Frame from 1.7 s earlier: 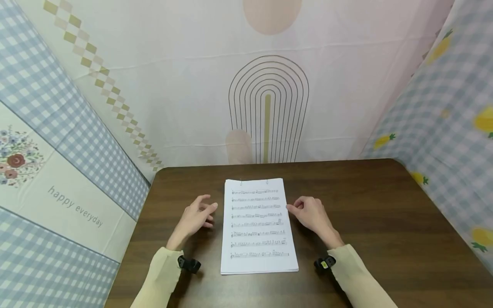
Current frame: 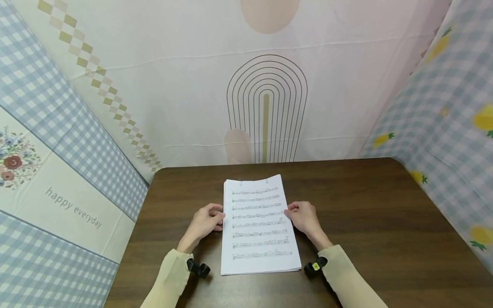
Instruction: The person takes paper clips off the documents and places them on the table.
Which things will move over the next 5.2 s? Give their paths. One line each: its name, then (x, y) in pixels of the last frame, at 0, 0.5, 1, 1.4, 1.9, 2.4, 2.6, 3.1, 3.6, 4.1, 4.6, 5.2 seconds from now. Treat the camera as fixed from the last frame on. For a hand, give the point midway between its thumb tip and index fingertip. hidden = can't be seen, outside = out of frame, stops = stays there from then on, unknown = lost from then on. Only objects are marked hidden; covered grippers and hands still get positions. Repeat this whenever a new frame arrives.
sheet music packet: (259, 223) (258, 223) (261, 222) (261, 220) (260, 223) (259, 229) (258, 233) (257, 236) (259, 245) (261, 249) stops
green paper clip: (267, 181) (267, 181) (268, 178) (268, 173) (269, 172) (267, 177) (268, 180) (270, 183) (275, 190) (280, 196) stops
green paper clip: (241, 183) (241, 183) (243, 183) (242, 179) (239, 177) (237, 182) (237, 184) (238, 184) (242, 190) (246, 194) stops
left hand: (226, 211) (225, 211) (224, 210) (220, 204) (226, 205) (232, 211) (234, 212) (233, 212) (237, 219) (239, 224) stops
right hand: (287, 210) (287, 212) (289, 209) (290, 207) (291, 209) (290, 215) (290, 219) (290, 219) (287, 192) (280, 195) stops

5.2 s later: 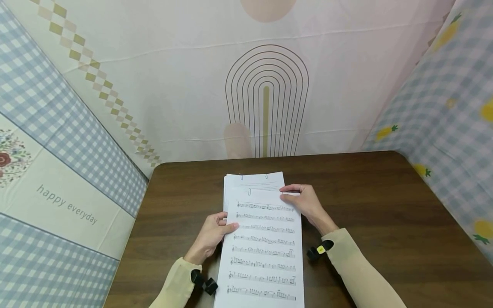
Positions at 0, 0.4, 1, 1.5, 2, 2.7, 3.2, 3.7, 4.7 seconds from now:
sheet music packet: (263, 246) (263, 248) (264, 248) (265, 249) (265, 248) (262, 251) (255, 249) stops
green paper clip: (281, 193) (281, 194) (283, 194) (283, 195) (284, 194) (291, 190) (302, 193) (304, 202) (303, 205)
green paper clip: (250, 192) (249, 193) (251, 193) (251, 194) (252, 193) (249, 196) (239, 195) stops
left hand: (241, 220) (241, 221) (242, 223) (243, 223) (244, 223) (240, 225) (232, 224) stops
right hand: (282, 193) (282, 194) (284, 194) (284, 195) (284, 194) (293, 189) (304, 190) (305, 200) (304, 204)

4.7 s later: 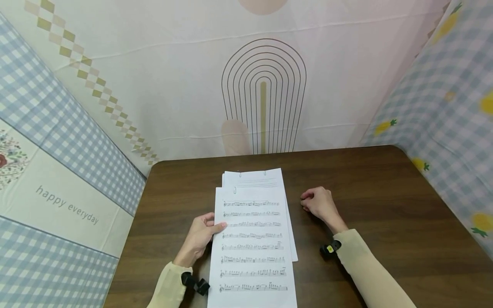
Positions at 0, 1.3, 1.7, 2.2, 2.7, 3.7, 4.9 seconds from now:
sheet music packet: (252, 244) (259, 249) (262, 252) stops
green paper clip: (235, 190) (243, 194) (248, 196) (251, 197) (252, 196) (255, 194) (279, 183)
left hand: (229, 220) (235, 224) (239, 225) (242, 226) (242, 226) (244, 227) (240, 227)
right hand: (303, 200) (291, 187) (268, 190) (252, 198) (252, 198) (256, 195) (280, 184)

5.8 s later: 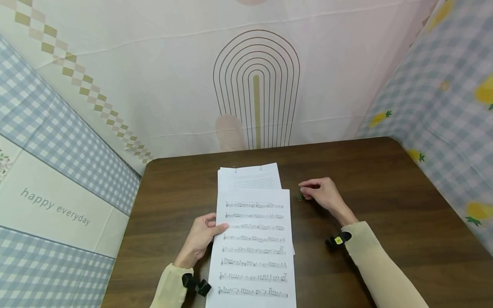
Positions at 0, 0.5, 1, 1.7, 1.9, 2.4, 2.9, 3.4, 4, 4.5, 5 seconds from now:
sheet music packet: (253, 246) (253, 245) (253, 242) (247, 236) (241, 229) (223, 223) (203, 211) (190, 209) (179, 209) stops
green paper clip: (300, 187) (303, 194) (305, 197) (305, 198) (305, 198) (305, 198) (305, 198) (305, 198) hidden hidden hidden
left hand: (231, 222) (230, 221) (230, 219) (220, 214) (214, 210) (194, 206) (176, 217) (165, 215) (152, 214) stops
right hand: (302, 187) (304, 192) (304, 193) (287, 201) (274, 219) (256, 220) (234, 211) (223, 211) (271, 202) (283, 206) (282, 206)

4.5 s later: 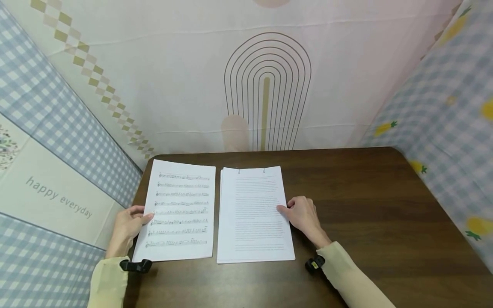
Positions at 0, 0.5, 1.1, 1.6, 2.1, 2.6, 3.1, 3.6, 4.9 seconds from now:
left hand: (152, 212) (152, 212) (152, 213) (152, 212) (182, 199) (210, 200) (223, 196) (226, 198) (228, 195)
right hand: (284, 209) (284, 209) (285, 207) (285, 206) (285, 204) (288, 203) (288, 204) (292, 200) (293, 209)

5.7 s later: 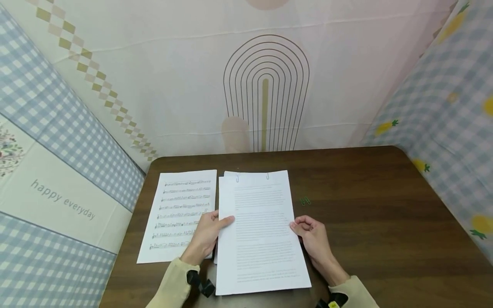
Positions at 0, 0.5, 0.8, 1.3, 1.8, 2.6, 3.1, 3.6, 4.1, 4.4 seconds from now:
printed text packet: (259, 229) (258, 232) (260, 235) (263, 241) (264, 243) (265, 245) (266, 245) (265, 246) stops
green paper clip: (267, 176) (269, 178) (270, 179) (279, 186) (279, 187) (280, 188) (280, 189) (283, 188) (289, 183) (297, 183)
left hand: (235, 214) (234, 219) (235, 221) (240, 225) (241, 228) stops
right hand: (292, 223) (292, 227) (296, 207) (285, 184) (280, 187) (280, 189) (281, 190) (285, 189) (291, 184) (299, 182)

